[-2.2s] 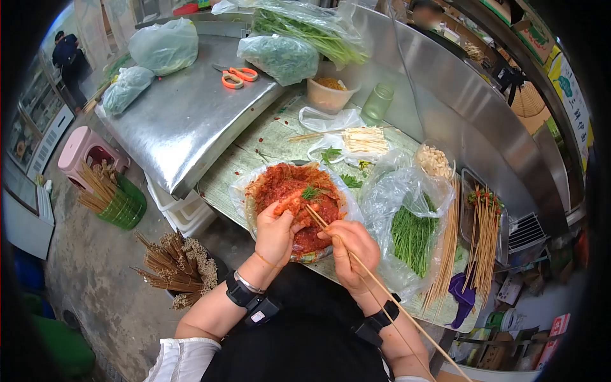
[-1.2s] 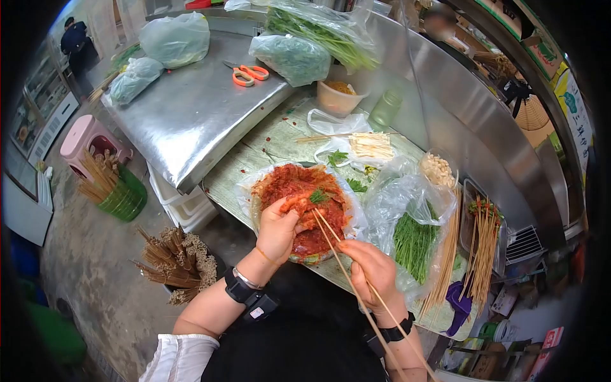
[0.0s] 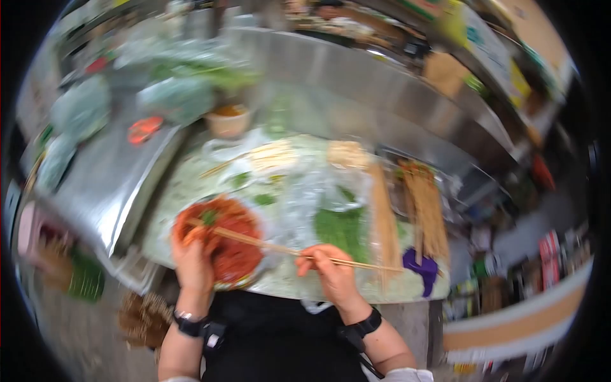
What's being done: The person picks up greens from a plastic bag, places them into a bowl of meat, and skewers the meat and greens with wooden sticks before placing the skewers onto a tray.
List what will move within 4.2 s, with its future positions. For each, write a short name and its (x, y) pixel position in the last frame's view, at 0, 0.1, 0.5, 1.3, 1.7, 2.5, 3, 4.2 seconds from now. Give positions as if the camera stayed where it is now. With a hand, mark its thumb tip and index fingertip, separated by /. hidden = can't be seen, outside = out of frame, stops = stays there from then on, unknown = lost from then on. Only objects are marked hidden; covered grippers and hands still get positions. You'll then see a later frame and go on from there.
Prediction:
pair of wooden skewers: (296, 252) (348, 241) (434, 197) hidden hidden hidden hidden hidden
meat roll with greens: (207, 222) (268, 193) (425, 162) hidden hidden hidden hidden hidden
small bunch of greens: hidden hidden hidden hidden (368, 235) (293, 255) (257, 257) (279, 250)
left hand: (199, 230)/(189, 211) (199, 235)/(192, 210) (200, 241)/(189, 216) (207, 242)/(201, 217) (208, 245)/(204, 220) (271, 254)/(273, 239) (243, 257)/(247, 243) (207, 240)/(204, 234)
right hand: (316, 255)/(305, 250) (373, 246)/(361, 238) (446, 196)/(443, 189) (340, 236)/(350, 233) (367, 236)/(367, 237) (293, 258)/(296, 255) (263, 266)/(264, 256) (291, 250)/(293, 245)

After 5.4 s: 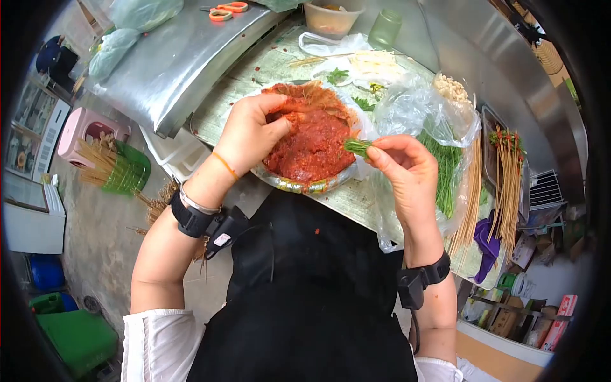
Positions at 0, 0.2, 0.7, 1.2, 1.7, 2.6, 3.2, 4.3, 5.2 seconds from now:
small bunch of greens: (358, 147) (367, 163) (344, 144) (326, 134) (324, 136) (321, 136) (315, 130) (320, 128) (368, 135)
small red meat scrap: (317, 231) (317, 231) (317, 231) (317, 231) (307, 245) hidden hidden hidden hidden
left hand: (286, 122)/(299, 110) (282, 132)/(293, 121) (325, 143)/(339, 133) (300, 142)/(306, 128) (302, 142)/(307, 128) (296, 143)/(304, 129) (290, 136)/(295, 120) (298, 135)/(301, 120) (260, 110)/(264, 101)
right hand: (373, 154)/(378, 146) (381, 170)/(387, 162) (354, 149)/(359, 140) (333, 241)/(331, 235) (310, 249)/(314, 241) (343, 254)/(344, 250) (416, 270)/(417, 265) (495, 260)/(505, 252) (383, 142)/(387, 136)

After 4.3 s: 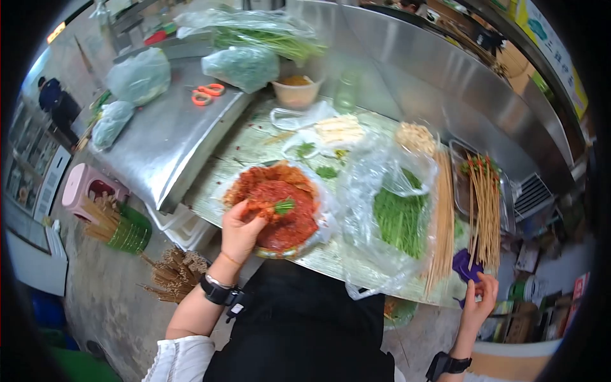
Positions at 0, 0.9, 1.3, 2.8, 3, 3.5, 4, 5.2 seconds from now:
small bunch of greens: (284, 206) (320, 209) (331, 214) (284, 209) (288, 207) (290, 204) (280, 195) (283, 213)
piece of marinated meat: hidden hidden (279, 171) (277, 215) (274, 210) (276, 208) (269, 200) (271, 217)
pair of wooden skewers: hidden hidden hidden hidden hidden (443, 214) (452, 196) (365, 194)
left hand: (267, 214)/(268, 201) (237, 195)/(239, 188) (274, 185)/(277, 177) (272, 212)/(281, 199) (270, 214)/(278, 198) (275, 210)/(278, 198) (267, 205)/(268, 190) (267, 222)/(273, 207)
right hand: (472, 286)/(481, 276) (333, 213)/(335, 207) (344, 217)/(347, 213) (290, 210)/(291, 204) (380, 197)/(381, 191) (443, 212)/(446, 218) (474, 181)/(468, 183) (360, 182)/(344, 189)

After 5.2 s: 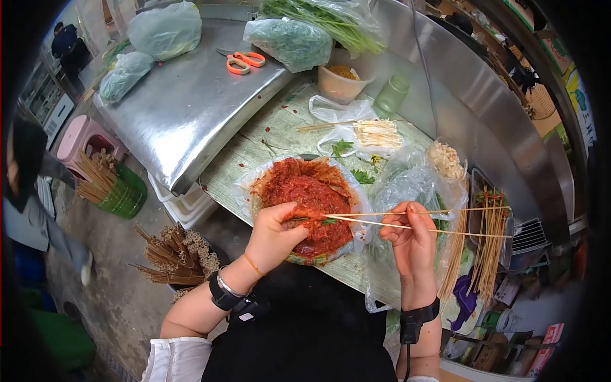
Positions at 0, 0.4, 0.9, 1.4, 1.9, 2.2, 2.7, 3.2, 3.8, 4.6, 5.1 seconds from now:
small bunch of greens: (327, 222) (336, 219) (334, 220) (334, 217) (331, 217) (323, 200) (327, 203) (328, 199) (374, 189) hidden hidden
piece of marinated meat: (313, 223) (320, 225) (319, 224) (317, 224) (317, 225) (314, 214) (318, 217) (319, 210) (378, 184) hidden hidden
pair of wooden skewers: (418, 221) (420, 224) (427, 225) (425, 226) (429, 224) (415, 248) (404, 253) (370, 290) (436, 258) (495, 238) hidden
left hand: (307, 229)/(316, 213) (312, 230)/(321, 210) (311, 227)/(321, 212) (309, 227)/(319, 207) (310, 229)/(318, 210) (304, 212)/(311, 197) (309, 217)/(318, 201) (309, 218)/(313, 196) (295, 198)/(296, 173) (294, 205)/(297, 183) (301, 212)/(310, 190)
right hand: (416, 207)/(399, 211) (412, 209)/(395, 215) (409, 210)/(393, 216) (411, 210)/(393, 216) (406, 208)/(388, 214) (410, 232)/(392, 230) (401, 235)/(384, 232) (350, 259)/(350, 250) (445, 264)/(435, 252) (503, 236)/(499, 229) (422, 239)/(426, 241)

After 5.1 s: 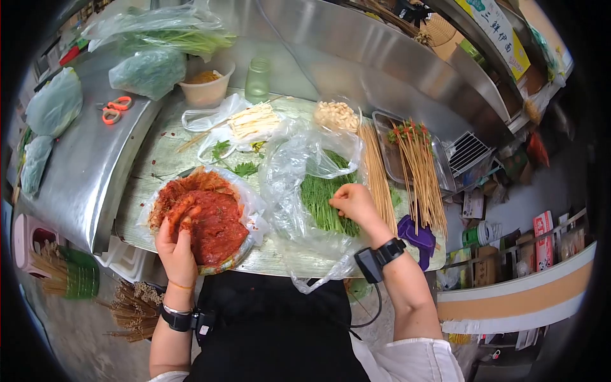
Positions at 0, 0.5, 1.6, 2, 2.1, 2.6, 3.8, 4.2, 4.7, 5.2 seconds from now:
small bunch of greens: (336, 205) (364, 204) (313, 226) (256, 236) (249, 237) (235, 228) (278, 231) (278, 233) (264, 241) (253, 238)
piece of marinated meat: hidden hidden hidden hidden hidden hidden hidden (167, 206) (178, 218) (180, 220)
left hand: (185, 227)/(185, 204) (186, 228)/(186, 207) (227, 234)/(224, 221) (232, 236)/(235, 224) (231, 237)/(237, 229) (220, 238)/(220, 220) (197, 216)/(198, 206) (174, 218)/(175, 211) (184, 224)/(190, 212) (183, 223)/(188, 211)
right hand: (333, 202)/(338, 202) (367, 197)/(366, 198) (301, 219)/(300, 224) (258, 239)/(263, 232) (247, 242)/(253, 234) (238, 229)/(235, 222) (291, 231)/(293, 225) (292, 231)/(294, 225) (276, 240)/(278, 232) (266, 239)/(267, 231)

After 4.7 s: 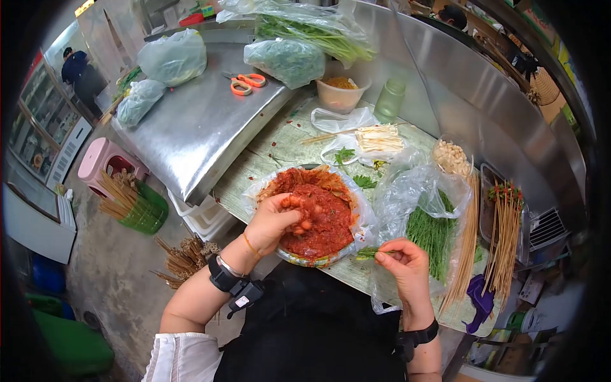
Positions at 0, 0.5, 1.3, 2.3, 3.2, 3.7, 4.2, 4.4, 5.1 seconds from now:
small bunch of greens: (368, 253) (362, 247) (335, 224) (332, 217) (324, 196) (336, 218) (340, 220) (339, 221) (333, 216)
piece of marinated meat: (297, 204) (296, 207) (323, 220) (320, 218) (312, 204) (321, 222) (325, 225) (326, 227) (321, 222)
pair of wooden skewers: hidden hidden hidden (469, 248) (405, 236) (426, 224) (440, 232) (444, 238) (438, 230)
left hand: (300, 212)/(310, 203) (299, 211)/(307, 201) (325, 221)/(335, 215) (319, 223)/(327, 211) (310, 206)/(316, 192) (318, 226)/(324, 213) (319, 231)/(327, 212) (319, 233)/(328, 214) (314, 222)/(326, 212)
right hand: (379, 257)/(383, 250) (373, 252)/(377, 246) (347, 231)/(349, 226) (468, 241)/(469, 246) (379, 240)/(377, 235) (419, 217)/(402, 217) (410, 221)/(393, 227) (403, 225)/(387, 231) (413, 222)/(396, 225)

